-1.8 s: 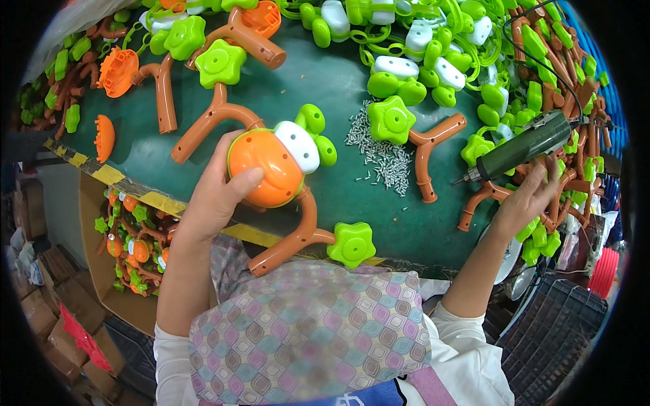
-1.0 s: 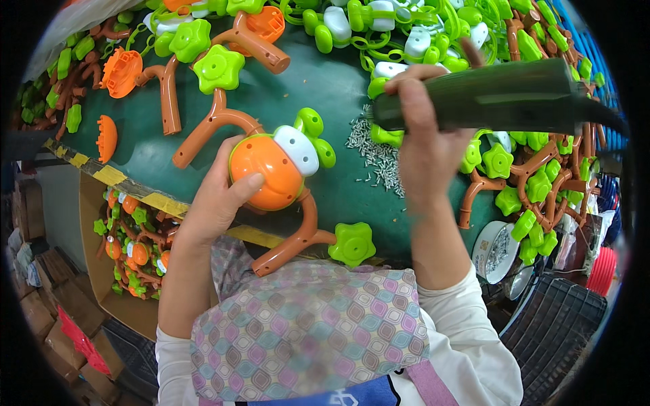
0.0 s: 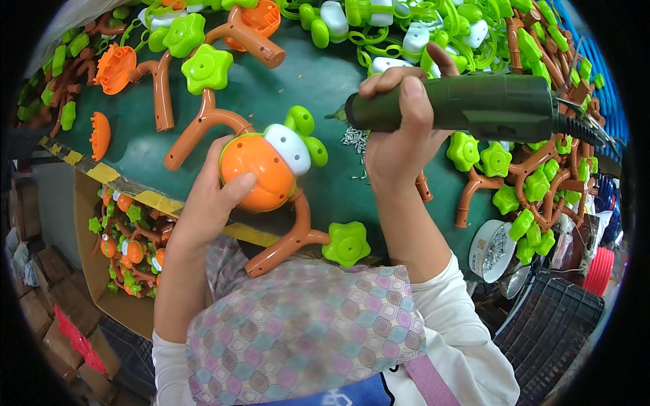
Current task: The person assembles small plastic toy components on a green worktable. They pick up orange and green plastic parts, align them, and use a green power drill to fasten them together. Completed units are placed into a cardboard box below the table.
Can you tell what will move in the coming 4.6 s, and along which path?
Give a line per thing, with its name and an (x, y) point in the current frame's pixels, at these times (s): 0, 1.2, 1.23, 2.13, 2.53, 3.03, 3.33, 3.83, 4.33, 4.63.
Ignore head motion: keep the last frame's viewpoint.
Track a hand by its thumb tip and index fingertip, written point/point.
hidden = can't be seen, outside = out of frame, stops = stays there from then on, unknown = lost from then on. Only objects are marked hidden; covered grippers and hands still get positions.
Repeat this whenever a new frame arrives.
assembled orange monkey toy with branches: (264, 170) (273, 154) (274, 154) (264, 156) (257, 144) (267, 153) (275, 156) (268, 155) (273, 153) (274, 156)
dark green power drill: (462, 105) (390, 206) (393, 200) (444, 205) (368, 159) (538, 158) (462, 146) (484, 142) (406, 38) (314, 9)
left hand: (254, 172)/(246, 137) (270, 160)/(249, 131) (268, 162)/(242, 130) (263, 192)/(239, 166) (299, 188)/(250, 129) (284, 180)/(242, 120) (289, 184)/(276, 131) (283, 173)/(279, 158) (295, 172)/(257, 122) (297, 171)/(259, 122)
right hand: (417, 78)/(428, 43) (357, 273)/(308, 151) (349, 259)/(306, 149) (491, 313)/(344, 62) (244, 220)/(230, 100) (558, 241)/(426, 31) (461, 188)/(393, 97) (552, 215)/(415, 11) (361, 98)/(271, 20) (251, 85)/(215, 40)

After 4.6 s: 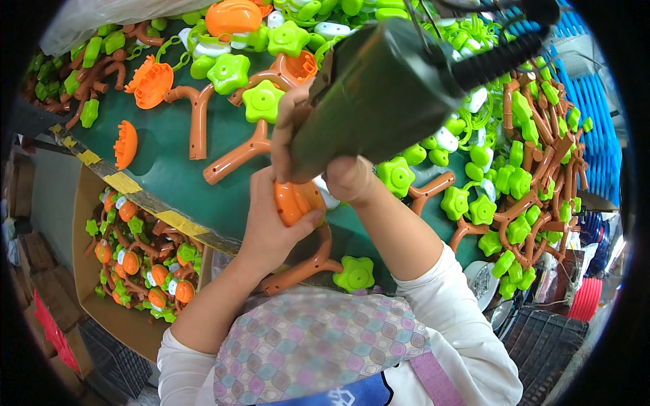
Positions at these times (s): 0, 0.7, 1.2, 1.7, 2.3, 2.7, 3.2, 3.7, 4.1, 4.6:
assembled orange monkey toy with branches: (299, 199) (303, 202) (307, 188) (304, 199) (303, 198) (286, 210) hidden hidden hidden hidden
dark green power drill: (371, 101) (461, 205) (487, 218) (472, 187) (427, 160) (509, 204) (494, 193) stops
green ring with white eyes: (419, 62) (419, 62) (419, 62) (419, 62) (419, 62) (419, 62) (419, 62) (419, 62) (308, 156) (291, 186)
left hand: (317, 214)/(287, 167) (308, 220)/(315, 195) (330, 221)/(329, 213) (315, 218)/(296, 167) (320, 220)/(300, 169) (302, 239)/(268, 185) (99, 261)/(78, 264) (242, 182)/(236, 160) (266, 179)/(282, 170) (255, 190)/(262, 187)
right hand: (344, 168)/(276, 97) (454, 236)/(409, 162) (516, 267)/(467, 147) (472, 231)/(393, 116) (388, 202)/(360, 111) (519, 216)/(491, 171) (492, 203)/(516, 198) (439, 64)/(448, 58) (348, 210)/(338, 193) (308, 239)/(292, 228)

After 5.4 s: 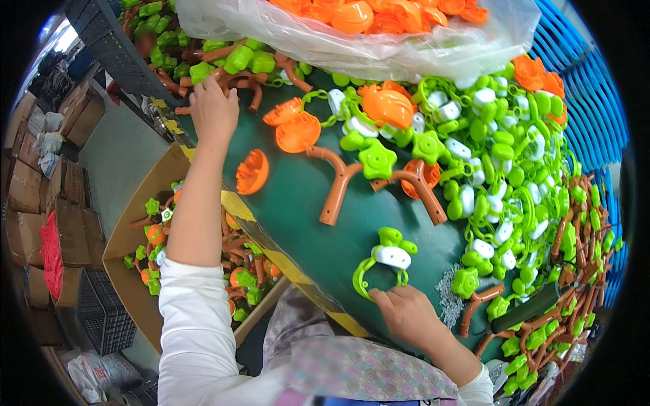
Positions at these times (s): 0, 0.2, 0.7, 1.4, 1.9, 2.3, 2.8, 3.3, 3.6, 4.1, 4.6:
green ring with white eyes: (388, 262) (389, 264) (390, 261) (388, 260) (393, 253) (379, 259) stops
brown branch with green star: hidden hidden hidden (197, 94) (280, 286) (299, 265) (302, 255) (321, 268) stops
brown branch with green star: (343, 174) (343, 174) (343, 174) (343, 174) (343, 174) (343, 174) (343, 174) (405, 270) (418, 328) (419, 365) (418, 351)
left hand: (231, 90)/(214, 82) (227, 78)/(211, 63) (215, 85)/(211, 85) (208, 98)/(200, 92) (305, 289)/(307, 280) (337, 272)/(335, 259) (345, 295)/(352, 289) (365, 282)/(368, 244) (381, 317)/(389, 280) (394, 362)/(402, 339) (417, 359)/(416, 341)
right hand: (386, 310)/(374, 295) (385, 311)/(375, 298) (382, 308)/(374, 297) (380, 306)/(372, 293) (380, 295)/(378, 279) (374, 309)/(369, 295) (343, 205)/(354, 197) (380, 244)/(368, 220) (383, 323)/(382, 302) (399, 373)/(402, 350) (406, 361)/(410, 344)

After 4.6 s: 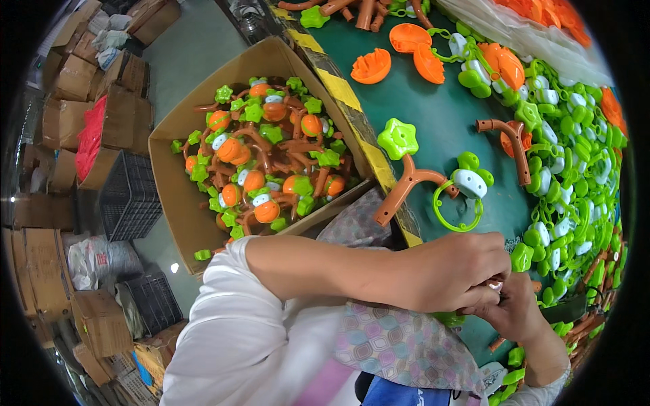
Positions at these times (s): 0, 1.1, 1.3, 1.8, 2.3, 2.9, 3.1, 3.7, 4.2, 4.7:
green ring with white eyes: (465, 191) (452, 186) (450, 177) (456, 176) (447, 185) (460, 189) stops
brown branch with green star: (408, 181) (408, 181) (408, 181) (408, 181) (408, 181) (408, 181) (408, 181) (408, 181) (408, 181) (425, 172)
brown branch with green star: (487, 294) (512, 260) (501, 255) (505, 254) (493, 241) (509, 230) (509, 230) (509, 230) (509, 230) (497, 241)
brown branch with green star: (513, 132) (513, 132) (513, 132) (513, 132) (513, 132) (500, 127) (507, 123) (477, 124) stops
orange half shell: (516, 139) (516, 139) (516, 139) (516, 139) (516, 139) (516, 139) (493, 141) (478, 196) (430, 250) (451, 207)
left hand: (489, 300)/(496, 277) (427, 227)/(435, 219) (433, 221)/(440, 212) (437, 209)/(445, 201) (423, 227)/(434, 221) (476, 130)/(482, 114) (482, 118)/(487, 101) (462, 197)/(480, 168) (424, 212)/(437, 207) (433, 207)/(438, 200)
right hand: (463, 308)/(471, 291) (493, 254)/(498, 231) (481, 241)/(485, 221) (483, 240)/(486, 221) (469, 217)/(473, 207) (490, 142)/(494, 134) (496, 149)/(499, 141) (478, 231)/(484, 221) (437, 276)/(439, 271) (438, 264)/(441, 245)

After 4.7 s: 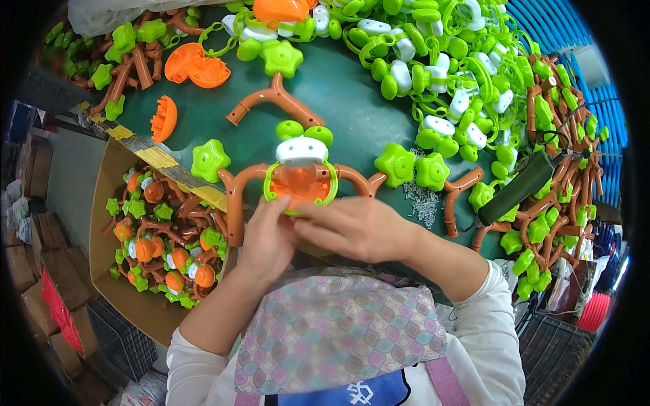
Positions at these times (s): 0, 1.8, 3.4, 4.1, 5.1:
green ring with white eyes: (302, 161) (286, 172) (370, 184) (354, 170) (354, 174)
brown branch with green star: (235, 186) (207, 183) (281, 133) (297, 131) (298, 130)
brown branch with green star: (366, 187) (334, 169) (363, 249) stops
orange half shell: (301, 185) (278, 190) hidden hidden hidden
left hand: (287, 197)/(296, 181) (273, 206)/(265, 176) (342, 198)/(329, 158) (338, 178)/(322, 160) (336, 183)/(321, 160)
right hand: (329, 244)/(314, 228) outside (303, 149)/(308, 131) (393, 223)/(392, 213) (509, 206)/(533, 199)

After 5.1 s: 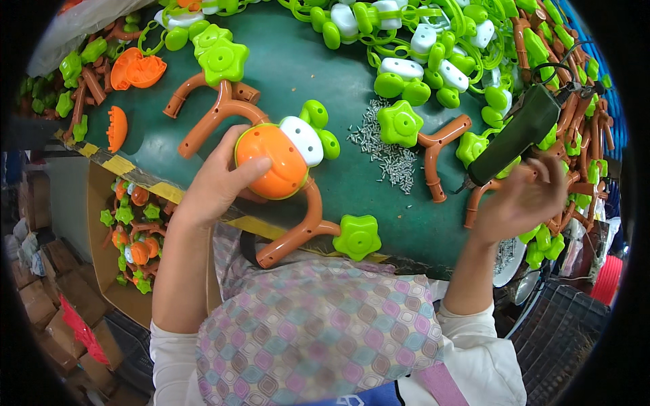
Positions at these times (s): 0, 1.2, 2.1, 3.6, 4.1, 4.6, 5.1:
dark green power drill: (515, 134) (418, 203) (510, 164) (400, 53) (394, 51) (405, 109) (338, 78)
green ring with white eyes: (302, 141) (305, 131) (308, 135) (293, 123) (308, 123) (310, 121) (315, 128)
brown branch with green star: (222, 107) (231, 102) (234, 99) (230, 101) (234, 104) (237, 100) (244, 100)
brown branch with green star: (312, 226) (310, 228) (313, 222) (313, 222) (320, 222) (323, 219) (334, 217)
orange dome shell with screw holes: (271, 160) (274, 159) (283, 150) (286, 159) (290, 160) (288, 151) (299, 179)
left hand: (272, 156)/(265, 133) (278, 155)/(273, 128) (293, 176)/(291, 147) (283, 159)/(280, 147) (284, 159)/(280, 149) (294, 175)/(270, 138) (327, 176)/(278, 112)
right hand: (504, 160)/(536, 150) (330, 196)/(298, 148) (542, 228)/(484, 98) (415, 139)/(286, 64) (552, 199)/outside (539, 233)/(341, 27) (389, 195)/(245, 88)

